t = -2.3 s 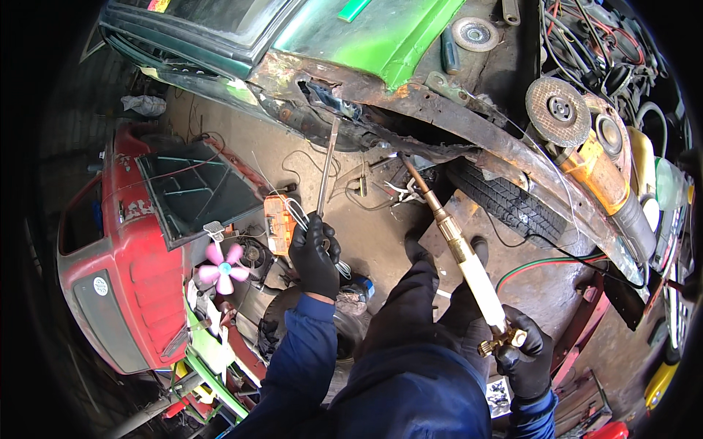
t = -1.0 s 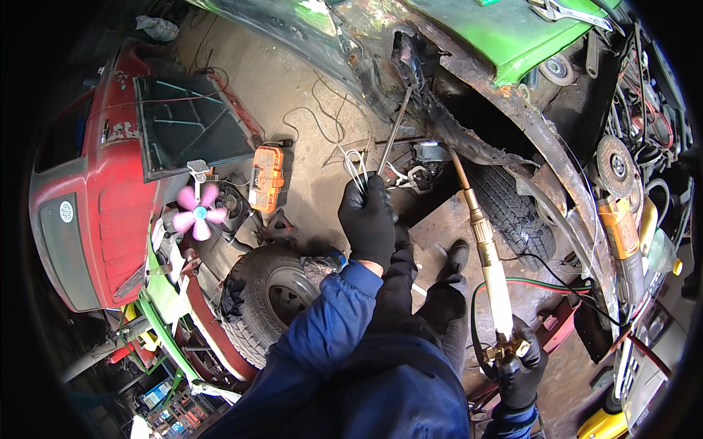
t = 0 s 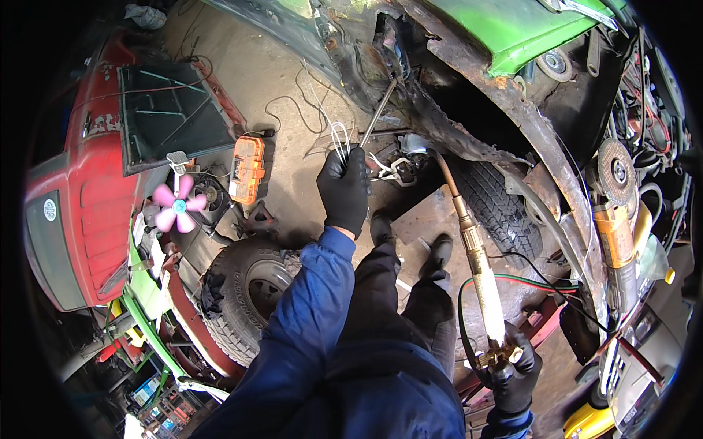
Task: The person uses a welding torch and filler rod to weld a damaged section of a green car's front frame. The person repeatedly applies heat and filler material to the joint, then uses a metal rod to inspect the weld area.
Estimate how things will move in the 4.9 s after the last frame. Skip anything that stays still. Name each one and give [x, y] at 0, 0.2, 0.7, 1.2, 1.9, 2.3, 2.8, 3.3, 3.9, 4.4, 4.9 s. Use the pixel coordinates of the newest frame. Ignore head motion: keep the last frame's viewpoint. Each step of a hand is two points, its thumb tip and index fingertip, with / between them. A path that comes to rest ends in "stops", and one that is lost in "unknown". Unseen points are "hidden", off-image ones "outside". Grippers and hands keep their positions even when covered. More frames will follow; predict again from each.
brass welding torch: [476, 250] [482, 250] [479, 244] [472, 237] [472, 186] [469, 177] [464, 183] [458, 183] stops
straight steel rod tool: [376, 116] [375, 115] [369, 116] [360, 109] [358, 110] [356, 112] stops
bent filler wire: [337, 135] [335, 135] [324, 129] [311, 114] [309, 120] [305, 121] [298, 126] stops
left hand: [359, 151]/[360, 155] [357, 150]/[358, 156] [343, 148]/[345, 157] [329, 135]/[330, 141] [328, 140]/[328, 140] [324, 143]/[323, 143] [319, 143]/[318, 144] stops
right hand: [498, 363]/[500, 329] [502, 362]/[504, 328] [501, 360]/[505, 324] [496, 354]/[500, 317] [489, 291]/[487, 262] [509, 258]/[478, 238] [506, 258]/[471, 242] [499, 256]/[467, 240] stops

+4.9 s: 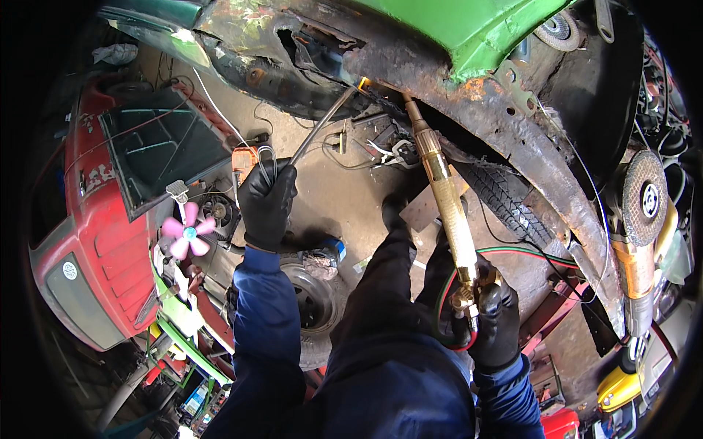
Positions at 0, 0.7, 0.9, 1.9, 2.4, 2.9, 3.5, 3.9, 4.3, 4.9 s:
brass welding torch: [446, 198] [448, 197] [448, 198] [510, 212] [508, 216] [471, 203] [465, 200] stops
bent filler wire: [263, 157] [262, 158] [262, 158] [274, 166] [271, 165] stops
right hand: [495, 292]/[463, 262] [497, 289]/[464, 263] [498, 291]/[467, 263] [532, 323]/[514, 290] [544, 318]/[511, 288] [529, 294]/[491, 277] [526, 278]/[488, 269] [526, 278]/[489, 277] [525, 277]/[488, 277] [528, 273]/[488, 280]

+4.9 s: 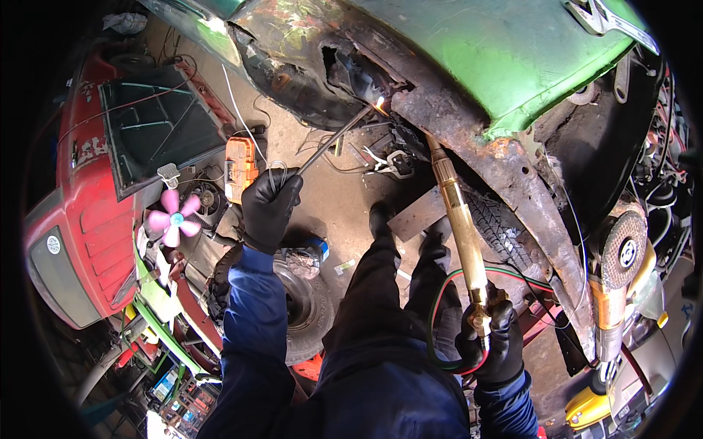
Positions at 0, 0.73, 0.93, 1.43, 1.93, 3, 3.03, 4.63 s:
brass welding torch: [460, 222] [459, 221] [459, 222] [459, 222] [457, 221] [472, 269] [471, 273] [461, 302]
straight steel rod tool: [332, 142] [332, 141] [332, 141] [331, 141] [331, 140] [332, 139] [332, 139] [361, 232]
bent filler wire: [272, 170] [273, 170] [273, 171] [272, 170] [272, 170] [271, 168] [272, 168] [308, 256]
left hand: [296, 182]/[299, 179] [296, 181]/[298, 179] [296, 181]/[298, 179] [295, 181]/[297, 179] [295, 181]/[296, 178] [295, 181]/[297, 178] [296, 181]/[297, 178] [333, 266]/[335, 262]
right hand: [512, 298]/[474, 300] [511, 302]/[475, 290] [511, 303]/[475, 291] [514, 297]/[473, 294] [509, 298]/[473, 290] [468, 383]/[470, 338] [465, 386]/[468, 340] [481, 381]/[485, 356]

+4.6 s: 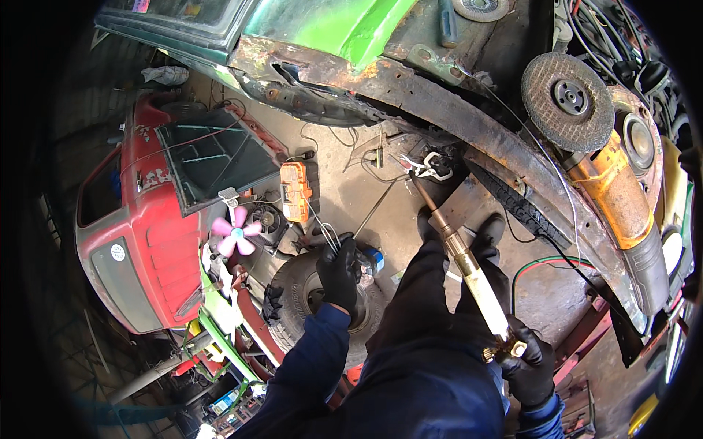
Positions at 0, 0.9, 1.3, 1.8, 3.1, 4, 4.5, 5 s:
brass welding torch: [466, 263] [431, 269] [433, 283] [414, 290] [480, 315] [502, 296] [479, 306] [493, 307]
straight steel rod tool: [373, 211] [254, 220] [215, 210] [246, 216] [305, 215] [282, 172] [280, 166] [325, 133]
bent filler wire: [327, 234] [198, 270] [183, 256] [232, 245] [275, 258] [259, 222] [259, 218] [508, 80]
left hand: [349, 243]/[353, 240] [231, 272]/[240, 257] [209, 262]/[210, 243] [246, 254]/[249, 235] [298, 272]/[301, 233] [298, 232]/[287, 192] [291, 248]/[280, 194] [469, 121]/[463, 80]
right hand: [495, 359]/[503, 330] [442, 367]/[465, 332] [440, 394]/[467, 358] [419, 416]/[462, 375] [502, 422]/[518, 368] [524, 406]/[542, 360] [499, 421]/[521, 367] [502, 416]/[526, 372]

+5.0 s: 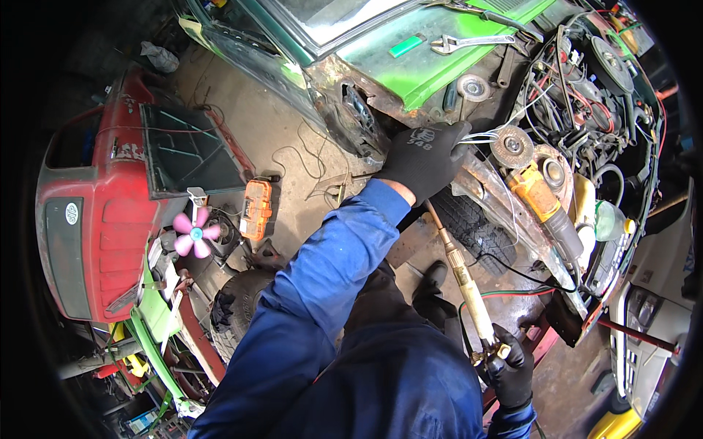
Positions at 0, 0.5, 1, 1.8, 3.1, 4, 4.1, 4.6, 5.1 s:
brass welding torch: [462, 277] [461, 273] [470, 250] [529, 210] [538, 203] [534, 202] [533, 202] [522, 214] [475, 210]
straight steel rod tool: [397, 135] [429, 127] [457, 121] stops
bent filler wire: [483, 135] [449, 137] [482, 251] [603, 375] [606, 387] [603, 386] [602, 386] [593, 382] [548, 350]
left hand: [460, 152]/[459, 131] [444, 162]/[435, 131] [461, 313]/[460, 289] [524, 369]/[553, 336] [525, 356]/[563, 339] [519, 352]/[561, 338] [517, 352]/[560, 338] [514, 349]/[555, 336] [462, 333]/[495, 303]
right hand: [488, 357]/[493, 330] [489, 350]/[492, 324] [514, 341]/[502, 305] [559, 331]/[543, 308] [555, 329]/[548, 305] [541, 334]/[546, 305] [543, 334]/[546, 304] [536, 332]/[534, 311] [512, 314]/[496, 301]

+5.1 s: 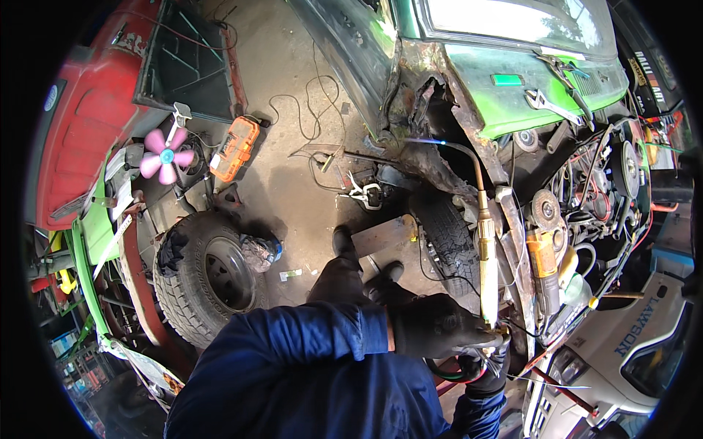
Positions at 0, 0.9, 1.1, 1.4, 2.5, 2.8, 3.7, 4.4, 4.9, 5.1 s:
brass welding torch: [487, 244] [460, 208] [460, 203] [466, 190] [469, 182] stops
bent filler wire: [533, 380] [407, 212] [416, 196] [422, 172] stops
left hand: [462, 353]/[498, 334] [404, 230]/[405, 215] [412, 216]/[413, 200] [420, 195]/[420, 178] stops
right hand: [494, 343]/[477, 327] [477, 287]/[471, 272] [476, 277]/[471, 263] [489, 260]/[477, 251] [498, 248]/[476, 251] [489, 253]/[477, 246] [494, 250]/[478, 245] stops

